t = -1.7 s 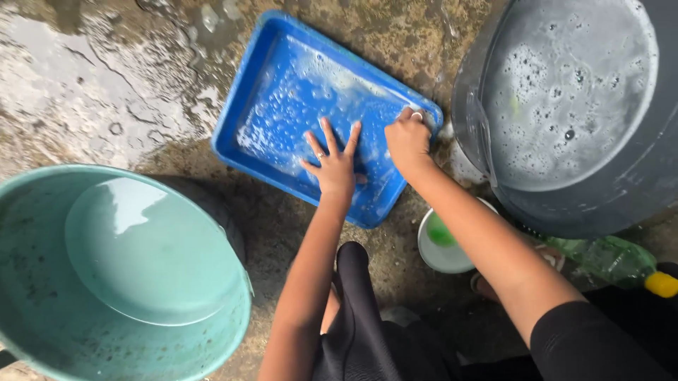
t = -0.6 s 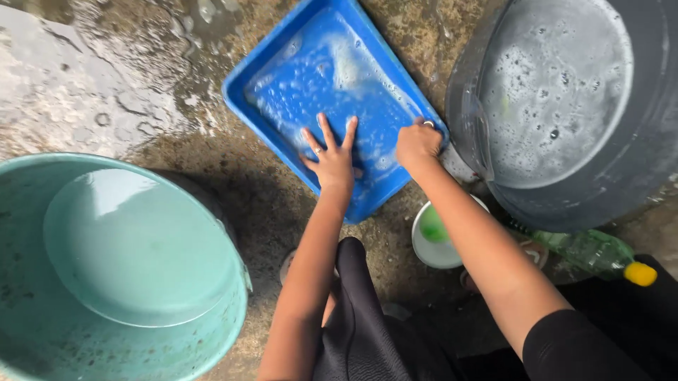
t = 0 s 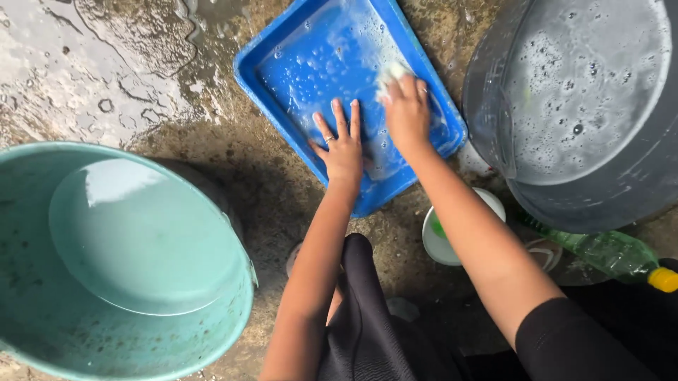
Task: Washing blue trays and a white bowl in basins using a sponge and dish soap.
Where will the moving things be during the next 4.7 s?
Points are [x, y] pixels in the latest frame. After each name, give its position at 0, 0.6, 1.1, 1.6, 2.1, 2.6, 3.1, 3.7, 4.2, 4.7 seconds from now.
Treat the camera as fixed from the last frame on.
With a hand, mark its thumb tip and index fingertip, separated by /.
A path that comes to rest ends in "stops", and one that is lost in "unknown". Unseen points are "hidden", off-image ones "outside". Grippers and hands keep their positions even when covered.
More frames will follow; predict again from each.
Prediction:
blue plastic tray: [350, 93] [351, 90] [352, 86] [360, 93] [349, 96] [362, 106] [352, 113] [346, 99] [349, 121] [427, 157]
soapy yellow sponge: [393, 80] [373, 93] [382, 122] [388, 111] [238, 80] [240, 77] [328, 33] [344, 199] [428, 172] [491, 206]
left hand: [354, 150]/[355, 100] [364, 156]/[347, 99] [361, 155]/[345, 96] [329, 153]/[320, 105] [303, 143]/[267, 123] [316, 133]/[287, 115] [302, 142]/[272, 114] [303, 145]/[270, 123] [374, 182]/[345, 134] [430, 151]/[386, 153]
right hand: [381, 103]/[384, 91] [378, 113]/[367, 99] [373, 132]/[364, 115] [383, 131]/[364, 115] [260, 106]/[245, 87] [248, 71]/[233, 54] [339, 44]/[327, 28] [346, 227]/[346, 193] [410, 198]/[421, 171] [489, 217]/[492, 202]

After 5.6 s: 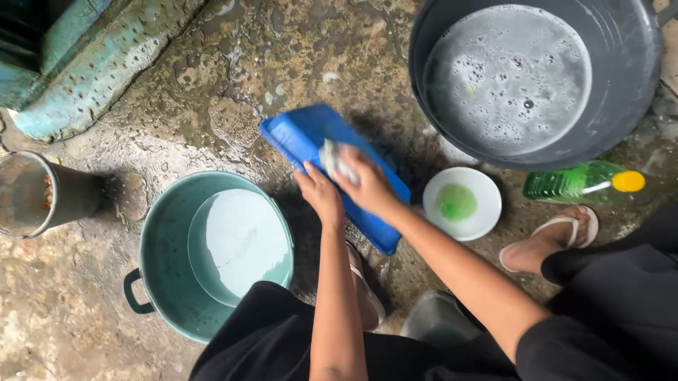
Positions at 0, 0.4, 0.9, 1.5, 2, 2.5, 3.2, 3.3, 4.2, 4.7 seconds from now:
blue plastic tray: [337, 175] [327, 171] [338, 174] [332, 160] [333, 162] [330, 159] [327, 158] [331, 151] [330, 158] [330, 160]
soapy yellow sponge: [337, 161] [316, 165] [373, 180] [353, 126] [320, 132] [303, 113] [311, 92] [281, 99] [304, 101] [345, 101]
left hand: [311, 162]/[312, 165] [297, 161]/[304, 158] [297, 170]/[305, 172] [289, 163]/[301, 172] [286, 158]/[299, 170] [286, 156]/[298, 168] [286, 158]/[299, 170] stops
right hand: [338, 175]/[343, 156] [322, 185]/[314, 171] [374, 192]/[371, 177] [354, 144]/[353, 125] [331, 147]/[328, 135] [315, 131]/[309, 112] [312, 107]/[300, 92] [291, 112]/[280, 98] [301, 96]/[308, 100] [349, 122]/[345, 100]

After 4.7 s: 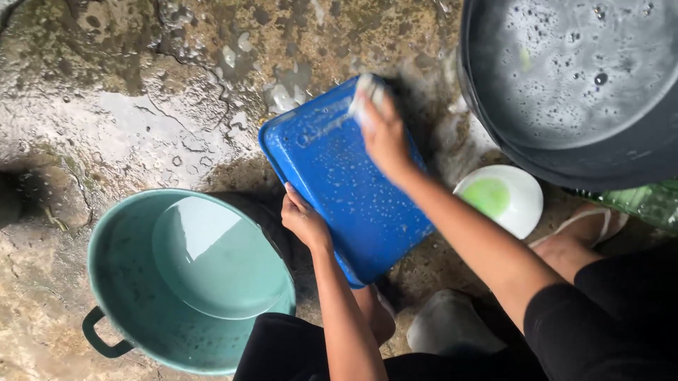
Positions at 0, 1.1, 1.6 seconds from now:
soapy yellow sponge: [367, 95] [435, 160] [408, 244]
left hand: [288, 185]/[306, 198] [316, 204]/[320, 196] [358, 228]/[372, 217]
right hand: [370, 124]/[366, 96] [427, 164]/[437, 153] [418, 258]/[420, 246]

